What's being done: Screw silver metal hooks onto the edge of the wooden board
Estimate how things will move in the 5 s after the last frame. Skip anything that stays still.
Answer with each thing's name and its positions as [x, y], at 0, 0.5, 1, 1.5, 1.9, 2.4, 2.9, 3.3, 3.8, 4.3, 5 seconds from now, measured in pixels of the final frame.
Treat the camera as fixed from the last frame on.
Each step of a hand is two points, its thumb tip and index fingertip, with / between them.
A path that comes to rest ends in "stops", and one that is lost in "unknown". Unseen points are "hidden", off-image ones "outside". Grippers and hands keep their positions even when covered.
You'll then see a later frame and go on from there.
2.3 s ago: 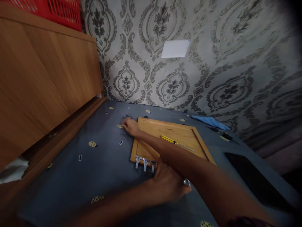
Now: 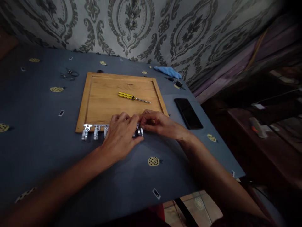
yellow and black screwdriver: [132, 97] [132, 97] [132, 97] [129, 96] [169, 96] [173, 112] [171, 113] [165, 112] [155, 108] [159, 112] [163, 113]
right hand: [140, 126]/[142, 129] [138, 126]/[141, 127] [144, 118]/[145, 120] [131, 99]/[129, 99] [162, 94]/[166, 97] [167, 110]/[173, 110] [165, 112]/[171, 111] [155, 115]/[163, 111] [148, 111]/[150, 103] [151, 115]/[153, 108] [158, 114]/[157, 109]

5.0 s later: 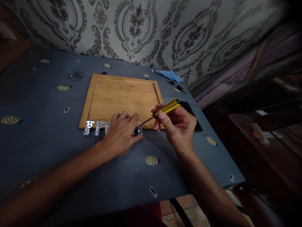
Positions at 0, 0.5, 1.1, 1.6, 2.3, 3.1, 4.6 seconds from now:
yellow and black screwdriver: [161, 112] [156, 112] [154, 114] [161, 113] [152, 109] [158, 107] [156, 110]
right hand: [157, 112]/[156, 108] [145, 114]/[153, 113] [140, 118]/[148, 117] [152, 110]/[158, 113] [148, 112]/[148, 105] [150, 109]/[151, 104] [150, 111]/[156, 111]

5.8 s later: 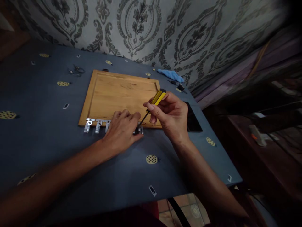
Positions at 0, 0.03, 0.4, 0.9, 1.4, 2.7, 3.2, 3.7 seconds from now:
yellow and black screwdriver: [153, 104] [152, 104] [153, 103] [167, 101] [160, 107] [163, 104] [162, 105] [155, 106]
right hand: [144, 107]/[153, 106] [143, 106]/[152, 104] [149, 102]/[147, 101] [162, 99]/[166, 104] [153, 105]/[160, 108] [158, 101]/[163, 105] [156, 103]/[162, 107] [151, 106]/[153, 104]

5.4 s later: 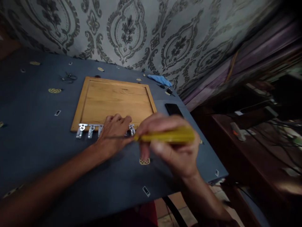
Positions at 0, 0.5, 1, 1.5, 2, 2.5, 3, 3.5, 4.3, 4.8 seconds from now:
yellow and black screwdriver: [153, 137] [159, 118] [154, 118] [148, 118] [145, 115] [147, 112] [147, 114] [149, 116] [151, 115] [148, 117]
right hand: [152, 129]/[151, 118] [153, 115]/[155, 115] [147, 116]/[150, 116] [141, 119]/[143, 118] [133, 117]/[144, 115] [136, 115]/[143, 114] [138, 116]/[143, 115] [140, 119]/[144, 117] [141, 116]/[146, 115] [138, 122]/[142, 120]

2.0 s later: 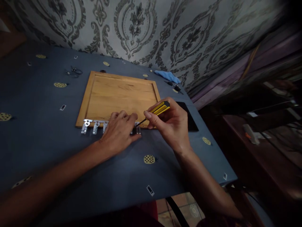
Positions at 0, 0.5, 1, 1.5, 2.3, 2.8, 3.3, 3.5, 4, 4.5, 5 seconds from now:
yellow and black screwdriver: [154, 112] [156, 110] [157, 112] [159, 114] [160, 113] [157, 115] [169, 111] [162, 113] [158, 113] [160, 116] [162, 114]
right hand: [141, 115]/[153, 112] [144, 112]/[152, 111] [147, 114]/[151, 113] [148, 117]/[152, 115] [150, 114]/[154, 112] [146, 119]/[150, 118] [157, 110]/[159, 113] [152, 112]/[155, 114] [150, 115]/[149, 110] [149, 117]/[153, 118] [152, 114]/[156, 115]

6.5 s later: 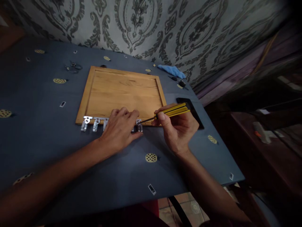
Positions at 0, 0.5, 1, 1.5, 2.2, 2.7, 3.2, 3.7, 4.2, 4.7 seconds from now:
yellow and black screwdriver: [166, 113] [163, 114] [163, 115] [169, 114] [161, 111] [176, 108] [163, 111] [160, 108] [166, 106] [163, 107]
right hand: [156, 113]/[158, 114] [153, 114]/[153, 113] [150, 115]/[153, 116] [159, 112]/[158, 112] [155, 114]/[152, 110] [165, 108]/[164, 110] [157, 111]/[157, 115] [152, 109]/[151, 104] [158, 103]/[162, 107] [156, 105]/[159, 109]

